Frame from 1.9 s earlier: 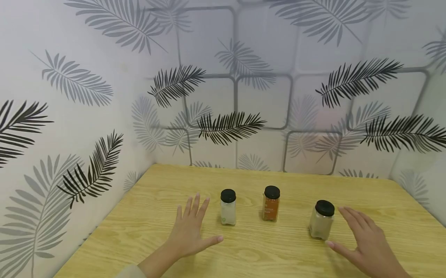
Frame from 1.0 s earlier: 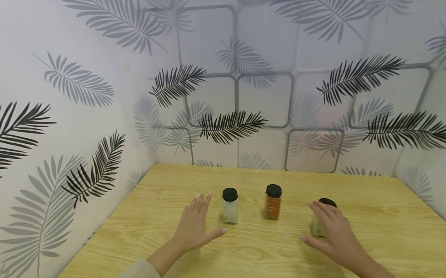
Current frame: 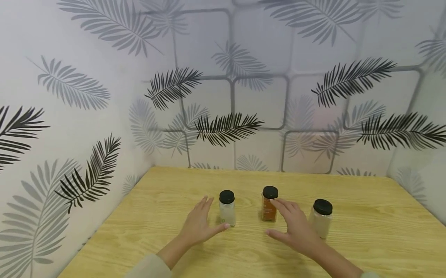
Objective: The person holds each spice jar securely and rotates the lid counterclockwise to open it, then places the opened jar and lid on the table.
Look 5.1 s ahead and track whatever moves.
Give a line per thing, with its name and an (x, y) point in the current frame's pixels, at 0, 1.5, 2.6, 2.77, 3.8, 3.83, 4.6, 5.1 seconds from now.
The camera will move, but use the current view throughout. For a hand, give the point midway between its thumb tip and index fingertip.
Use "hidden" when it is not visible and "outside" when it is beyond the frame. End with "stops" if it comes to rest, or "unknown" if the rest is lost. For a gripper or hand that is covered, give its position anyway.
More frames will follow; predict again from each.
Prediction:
left hand: (223, 204) (229, 202) (231, 205) stops
right hand: (265, 209) (233, 194) (224, 192) stops

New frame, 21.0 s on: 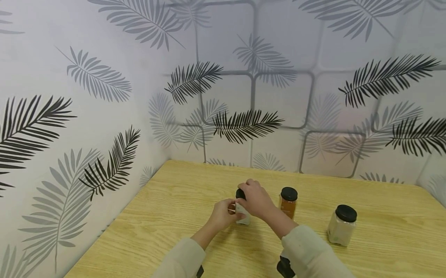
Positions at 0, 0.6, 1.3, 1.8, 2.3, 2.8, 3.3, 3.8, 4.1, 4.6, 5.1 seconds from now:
black lid of the white spice jar: (242, 194) (242, 193) (246, 193) (254, 201) (255, 218) (253, 226) (248, 235) (241, 239) (239, 241) (240, 241) (242, 243)
right hand: (237, 190) (238, 189) (240, 187) (246, 196) (250, 215) (249, 222) (244, 229) (239, 232) (237, 233) stops

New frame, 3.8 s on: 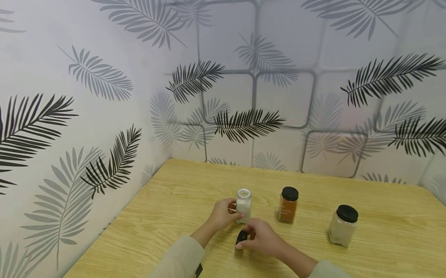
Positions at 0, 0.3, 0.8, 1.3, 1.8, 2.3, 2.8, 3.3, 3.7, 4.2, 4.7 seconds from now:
black lid of the white spice jar: (242, 238) (240, 240) (240, 240) (242, 243) (245, 245) (245, 246) (242, 247) stops
left hand: (242, 204) (242, 204) (242, 204) (242, 204) (242, 204) (242, 204) (242, 204) (242, 203) (238, 202) (232, 203) (236, 213)
right hand: (239, 231) (238, 232) (237, 232) (239, 235) (242, 237) (245, 239) (243, 242) (244, 242) (248, 237) (264, 227) (282, 221)

